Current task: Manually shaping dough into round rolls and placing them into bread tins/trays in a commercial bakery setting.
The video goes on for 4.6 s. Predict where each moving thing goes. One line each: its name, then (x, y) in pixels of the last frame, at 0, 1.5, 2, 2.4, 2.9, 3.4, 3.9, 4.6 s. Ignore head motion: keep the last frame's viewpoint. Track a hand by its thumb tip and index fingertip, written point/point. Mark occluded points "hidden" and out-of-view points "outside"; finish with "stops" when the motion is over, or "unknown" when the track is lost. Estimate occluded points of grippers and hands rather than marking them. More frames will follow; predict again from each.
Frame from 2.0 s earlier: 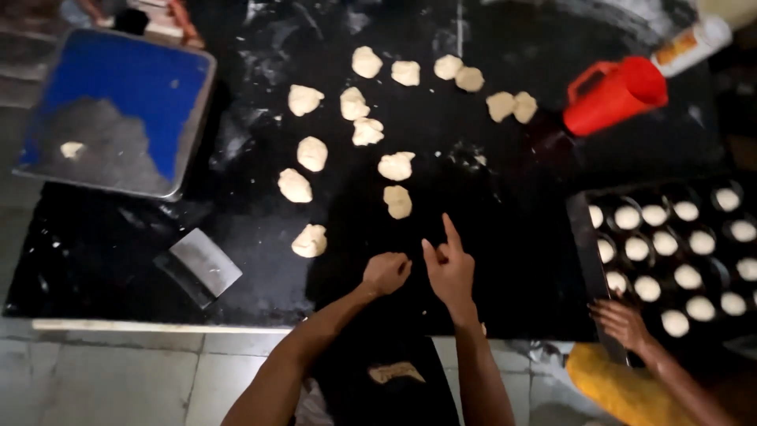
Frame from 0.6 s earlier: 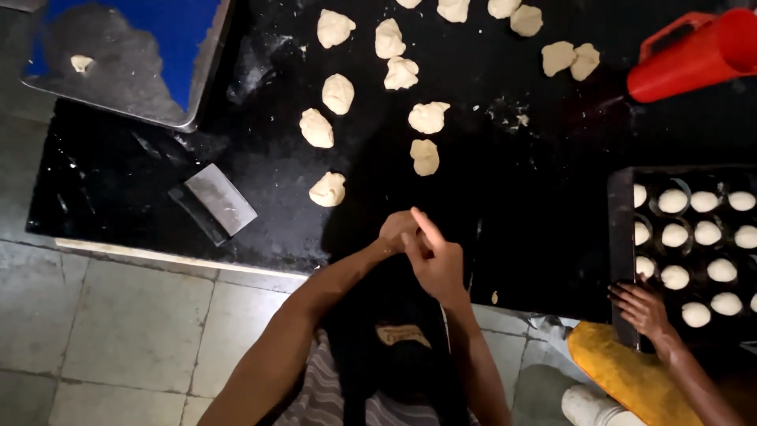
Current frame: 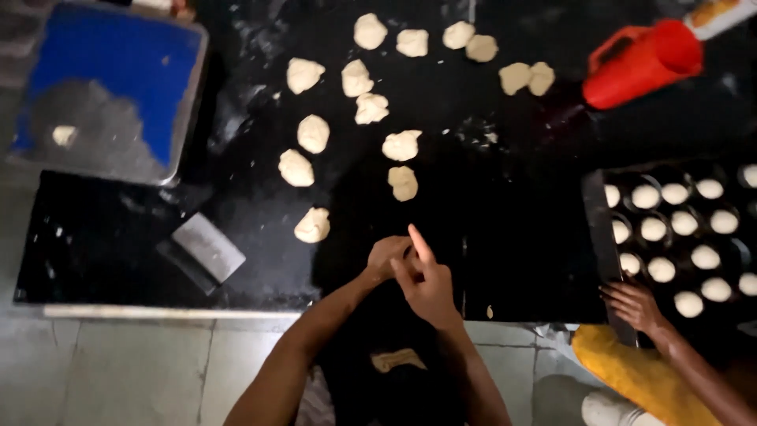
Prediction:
left hand: (420, 261)/(412, 252) (429, 232)/(421, 234) (436, 233)/(429, 235) (438, 235)/(431, 235) (434, 232)/(425, 233) (436, 234)/(429, 235) (431, 233)/(422, 234) (433, 225)/(424, 228)
right hand: (395, 264)/(415, 227) (415, 267)/(429, 239) unknown

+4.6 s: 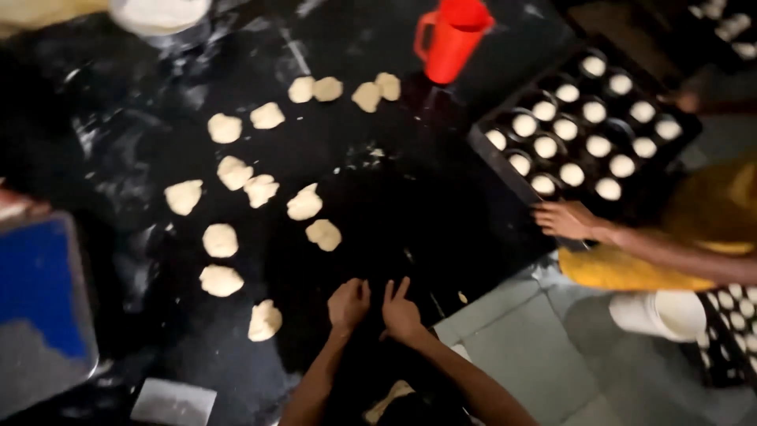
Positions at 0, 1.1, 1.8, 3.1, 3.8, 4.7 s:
pale bread dough: (260, 189) (260, 189) (260, 189) (260, 189) (264, 196) (264, 208)
left hand: (366, 281)/(360, 288) (356, 275)/(351, 276) (355, 285)/(346, 280) (212, 248)/(191, 245) (209, 227)/(155, 216) (191, 235)/(176, 226)
right hand: (380, 335)/(388, 282) (388, 294)/(389, 275) (394, 315)/(402, 277) (431, 236)/(442, 214) (284, 99)/(292, 77) (213, 190)/(210, 146)

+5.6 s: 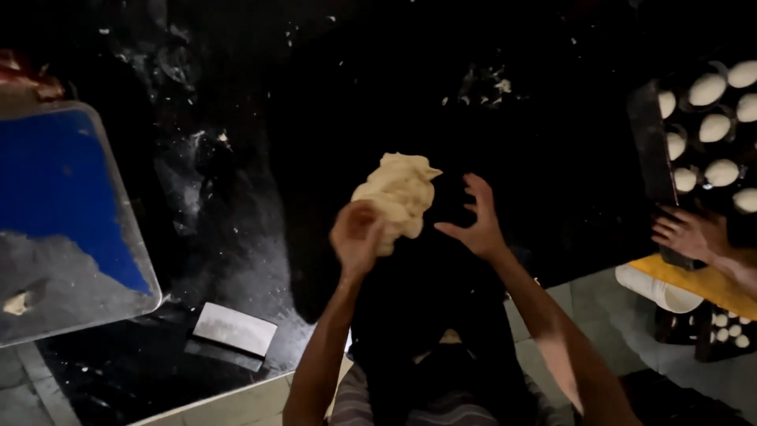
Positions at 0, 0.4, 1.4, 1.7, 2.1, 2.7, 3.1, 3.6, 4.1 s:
pale bread dough: (396, 195) (337, 204) (338, 222) (356, 226) (344, 225) (350, 234) (361, 241) (387, 233) (373, 239)
left hand: (380, 221)/(366, 204) (320, 201)/(312, 185) (339, 254)/(327, 227) (374, 303)/(309, 238) (99, 316)/(59, 312) (345, 221)/(308, 186) (340, 216)/(353, 207) (365, 216)/(375, 202) (345, 212)/(362, 193)
right hand: (441, 226)/(467, 178) (342, 227)/(346, 178) (362, 233)/(341, 197) (384, 220)/(402, 165) (399, 222)/(420, 177) (363, 218)/(350, 208) (395, 223)/(387, 186) (416, 222)/(400, 199) (454, 201)/(430, 180)

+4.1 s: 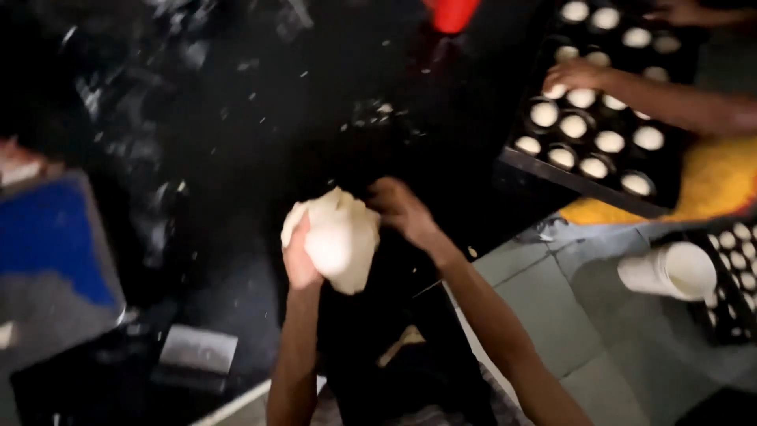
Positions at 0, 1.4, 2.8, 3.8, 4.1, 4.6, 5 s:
pale bread dough: (337, 239) (346, 236) (384, 248) (360, 245) (402, 222) (395, 248) (382, 236)
left hand: (304, 218)/(317, 202) (320, 228)/(333, 209) (319, 212)/(325, 196) (349, 242)/(349, 229) (362, 223)/(346, 202) (363, 246)/(375, 229) (364, 239)/(371, 223)
right hand: (400, 192)/(380, 183) (390, 229)/(370, 223) (407, 229)/(387, 222) (396, 251)/(376, 231) (423, 223)/(408, 205) (417, 222)/(406, 195) (391, 241)/(384, 226)

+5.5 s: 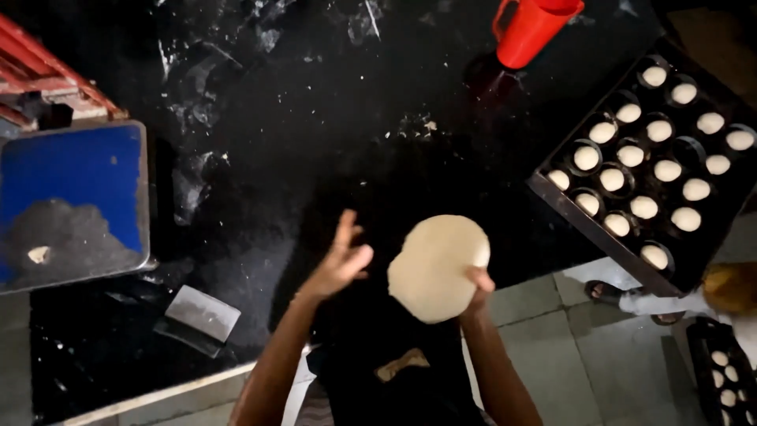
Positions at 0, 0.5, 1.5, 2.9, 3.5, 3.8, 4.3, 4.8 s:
pale bread dough: (438, 267) (382, 276) (252, 414) (42, 383) (117, 271) (128, 248) (69, 340) (42, 413)
left hand: (366, 251)/(348, 212) (359, 259)/(379, 243) outside/(232, 397) outside/(27, 346) outside/(33, 268) (2, 263)/(27, 250) (3, 361)/(9, 339) outside
right hand: (436, 248)/(415, 233) (435, 253)/(445, 208) (254, 422)/(230, 401) (35, 363)/(27, 363) (182, 214)/(182, 215) (207, 207)/(206, 212) (85, 311)/(83, 312) (2, 344)/(18, 332)

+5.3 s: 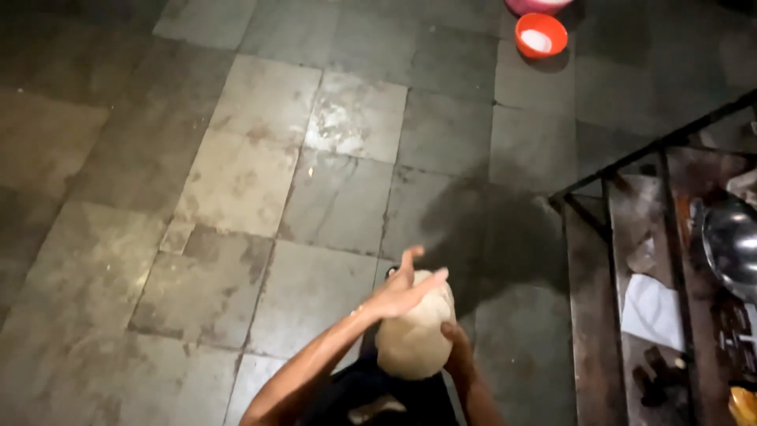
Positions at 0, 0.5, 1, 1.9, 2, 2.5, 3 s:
pale bread dough: (415, 327) (388, 242) (356, 187) (356, 231) (368, 231) (419, 167) (395, 139)
left hand: (440, 276)/(419, 256) (338, 237)/(337, 227) (337, 185)/(350, 173) (261, 255)/(239, 226) (264, 261)/(248, 233) (291, 174)/(279, 159) (208, 237)/(205, 241)
right hand: (447, 324)/(424, 309) (408, 233)/(391, 226) (400, 185)/(409, 172) (361, 226)/(360, 222) (367, 220)/(371, 217) (412, 158)/(429, 156) (397, 164)/(416, 153)

